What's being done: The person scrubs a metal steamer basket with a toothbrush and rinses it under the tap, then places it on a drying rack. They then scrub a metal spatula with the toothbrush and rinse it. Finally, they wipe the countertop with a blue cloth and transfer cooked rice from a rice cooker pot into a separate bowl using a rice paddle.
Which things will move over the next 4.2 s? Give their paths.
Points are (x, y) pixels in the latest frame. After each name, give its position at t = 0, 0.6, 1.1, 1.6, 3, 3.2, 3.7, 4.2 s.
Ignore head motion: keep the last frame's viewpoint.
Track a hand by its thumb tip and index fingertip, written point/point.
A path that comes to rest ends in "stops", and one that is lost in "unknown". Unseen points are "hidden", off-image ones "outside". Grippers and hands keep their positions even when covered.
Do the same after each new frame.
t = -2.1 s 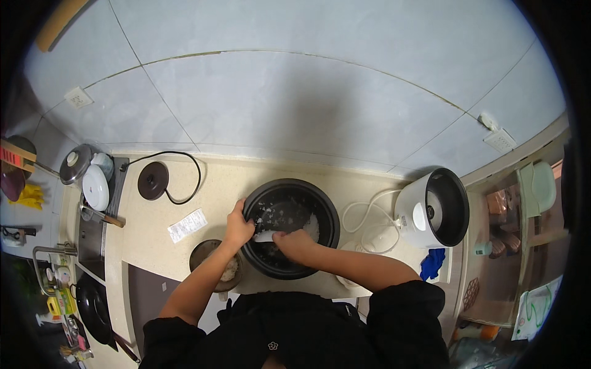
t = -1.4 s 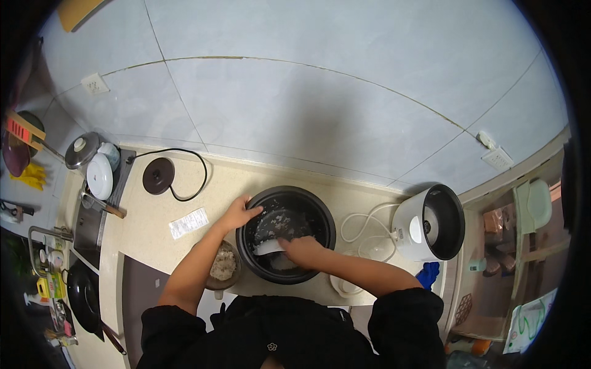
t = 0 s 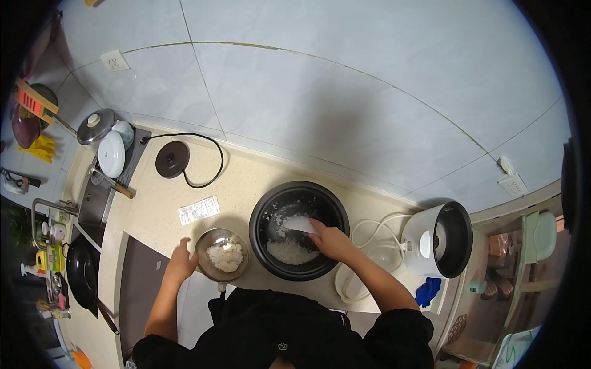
black rice cooker inner pot: (299, 231) (301, 229) (274, 245) (175, 281) (145, 279) (137, 279) (139, 281) (140, 285)
white rice paddle with pink handle: (309, 228) (303, 220) (303, 231) (193, 275) (143, 284) (151, 295) (150, 257) (151, 283)
metal bowl with handle: (222, 255) (221, 235) stops
left hand: (199, 251)/(191, 236) (278, 263)/(280, 262) (229, 253)/(226, 251) (141, 303)/(133, 283) (113, 275)/(121, 255) (107, 278)/(115, 254) (110, 268)/(118, 255) (113, 272)/(120, 260)
right hand: (311, 235)/(313, 221) (303, 226)/(304, 214) (307, 249)/(308, 223) (214, 284)/(192, 261) (146, 292)/(137, 270) (154, 301)/(144, 278) (162, 272)/(157, 255) (161, 293)/(162, 283)

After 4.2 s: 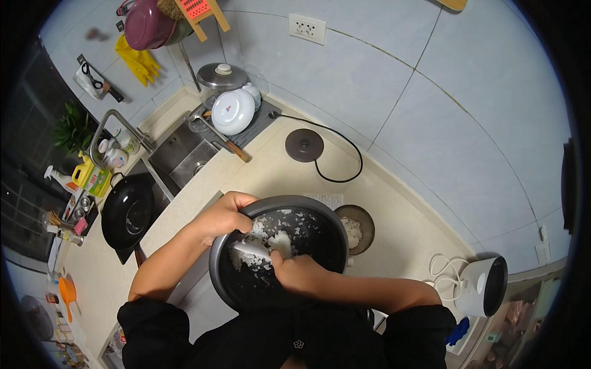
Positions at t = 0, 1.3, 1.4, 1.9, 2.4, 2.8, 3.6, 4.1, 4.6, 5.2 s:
black rice cooker inner pot: (279, 254) (268, 266) (268, 265) (271, 262) (272, 261) (273, 260) (269, 260) (266, 260) (248, 271) (254, 273)
white rice paddle with pink handle: (269, 256) (284, 271) (290, 258) (272, 284) (265, 278) (286, 260) (277, 261) (270, 260) (258, 246) (265, 240)
left hand: (247, 230)/(267, 219) (240, 247)/(257, 235) (241, 246)/(257, 234) (244, 244)/(261, 231) (246, 240)/(260, 230) (240, 242)/(262, 228) (238, 240)/(253, 228) (231, 243)/(247, 230) (238, 230)/(248, 228) (254, 215)/(260, 221)
right hand: (280, 269)/(283, 259) (294, 284)/(296, 272) (299, 272)/(302, 260) (284, 290)/(282, 278) (276, 285)/(273, 276) (291, 266)/(292, 257) (271, 262)/(277, 265) (267, 260)/(274, 250) (269, 260)/(269, 250) (278, 253)/(275, 245)

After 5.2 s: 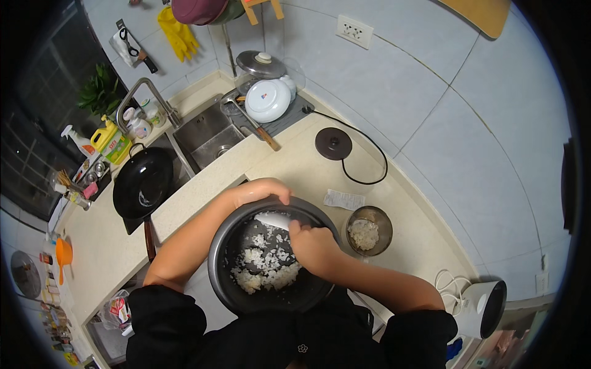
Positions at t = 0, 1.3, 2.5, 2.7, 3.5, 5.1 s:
black rice cooker inner pot: (274, 257) (285, 256) (288, 255) (289, 255) (280, 251) (300, 249)
white rice paddle with pink handle: (289, 226) (277, 278) (294, 273) (293, 279) (303, 263) (301, 267)
left hand: (284, 199)/(289, 206) (300, 202)/(305, 206) (312, 199)/(307, 206) (306, 205)/(301, 206) (250, 227)/(262, 219) (274, 224)/(291, 216)
right hand: (300, 241)/(299, 233) (291, 284)/(285, 273) (306, 278)/(301, 270) (305, 282)/(301, 277) (315, 269)/(312, 262) (315, 273)/(308, 261)

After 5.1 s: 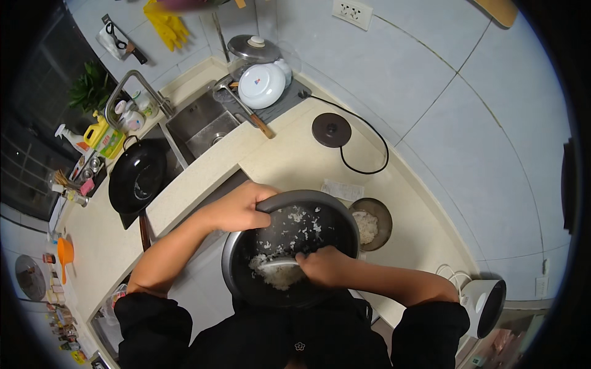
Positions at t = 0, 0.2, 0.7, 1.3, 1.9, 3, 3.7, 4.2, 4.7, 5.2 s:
black rice cooker inner pot: (291, 248) (294, 250) (293, 247) (287, 243) (302, 220) (295, 206) (287, 209) (286, 210) (292, 211) (286, 218)
white rice paddle with pink handle: (295, 263) (282, 264) (322, 240) (297, 270) (302, 257) (373, 227) (372, 243) (381, 230) (380, 243) (371, 238)
left hand: (263, 222)/(282, 212) (274, 220)/(288, 210) (269, 218)/(283, 209) (273, 214)/(282, 210) (269, 204)/(282, 188) (259, 197)/(264, 185) (253, 205)/(253, 197) (251, 205)/(252, 196) (252, 201)/(261, 184) (244, 205)/(255, 187)
right hand: (309, 269)/(302, 256) (297, 268)/(293, 257) (342, 254)/(337, 240) (310, 280)/(307, 273) (307, 258)/(309, 266) (380, 242)/(381, 227) (383, 257)/(381, 242) (387, 242)/(388, 229) (385, 255)/(388, 243) (382, 240)/(386, 229)

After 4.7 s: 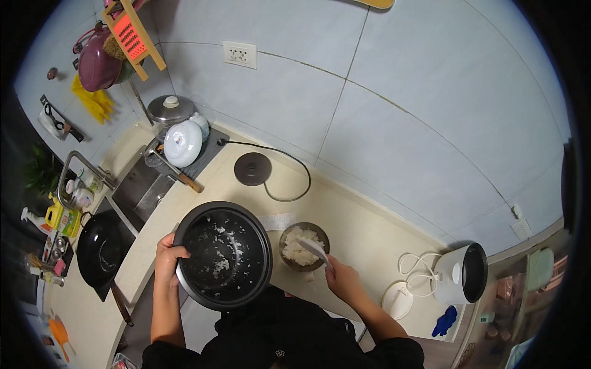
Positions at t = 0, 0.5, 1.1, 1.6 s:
black rice cooker inner pot: (223, 256) (219, 263) (206, 279) (212, 275)
left hand: (187, 255)/(191, 239) (181, 260)/(186, 243) (164, 282)/(165, 264) (171, 277)/(174, 259)
right hand: (329, 267)/(329, 256) (323, 255)/(323, 244) (321, 220)/(321, 217) (317, 231)/(314, 230)

